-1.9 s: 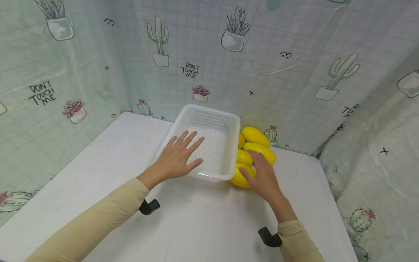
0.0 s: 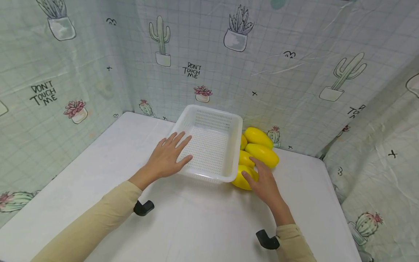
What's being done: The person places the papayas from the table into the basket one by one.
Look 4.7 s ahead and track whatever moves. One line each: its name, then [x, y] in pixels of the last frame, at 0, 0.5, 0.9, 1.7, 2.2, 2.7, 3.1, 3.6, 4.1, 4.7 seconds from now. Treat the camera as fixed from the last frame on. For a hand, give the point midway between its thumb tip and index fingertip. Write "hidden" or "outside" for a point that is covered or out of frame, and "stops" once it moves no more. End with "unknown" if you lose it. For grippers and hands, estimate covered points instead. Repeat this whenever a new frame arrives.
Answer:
left hand: [189, 148] [184, 148] [180, 148] [176, 146] [173, 144] [171, 142] [167, 142] stops

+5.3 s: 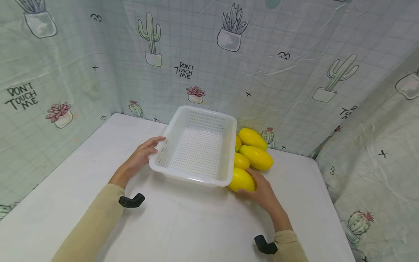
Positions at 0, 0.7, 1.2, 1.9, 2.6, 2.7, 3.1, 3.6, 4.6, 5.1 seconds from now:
large yellow papaya: [241, 180] [247, 179] [251, 176] [256, 168] [252, 161] [251, 160] [245, 158] [240, 156] [230, 153] [226, 154]
right hand: [241, 180] [247, 179] [252, 175] [258, 167] [254, 161] [253, 161] [247, 159] [242, 156] [232, 153] [229, 154]

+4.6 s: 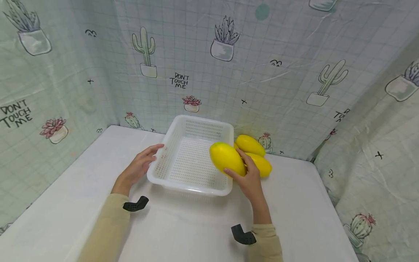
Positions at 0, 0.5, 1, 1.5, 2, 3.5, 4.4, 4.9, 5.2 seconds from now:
large yellow papaya: [227, 159] [224, 161] [220, 162] [215, 175] [215, 176] [196, 175] stops
right hand: [230, 159] [226, 161] [222, 162] [215, 167] [214, 169] [215, 170] [244, 163] stops

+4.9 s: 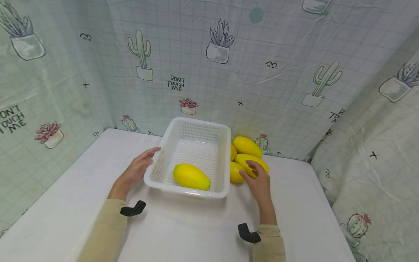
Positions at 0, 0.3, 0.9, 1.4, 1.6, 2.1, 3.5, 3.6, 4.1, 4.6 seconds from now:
right hand: [242, 167] [240, 167] [238, 168] [236, 169] [236, 170] [236, 170] stops

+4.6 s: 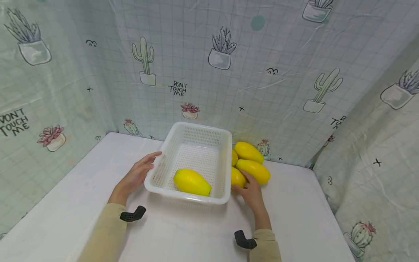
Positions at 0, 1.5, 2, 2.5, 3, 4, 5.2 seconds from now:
yellow papaya: [236, 177] [239, 172] [241, 172] [243, 172] [244, 170] [247, 167] [247, 164]
right hand: [235, 178] [241, 171] [243, 170] [245, 169] [247, 168] [250, 166] [250, 164]

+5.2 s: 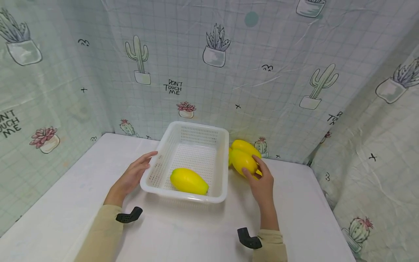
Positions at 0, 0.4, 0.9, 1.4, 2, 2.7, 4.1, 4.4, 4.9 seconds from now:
yellow papaya: [243, 162] [242, 162] [240, 162] [239, 162] [233, 162] [230, 164] [224, 167] stops
right hand: [247, 162] [245, 161] [243, 162] [243, 162] [238, 162] [234, 164] [228, 165] stops

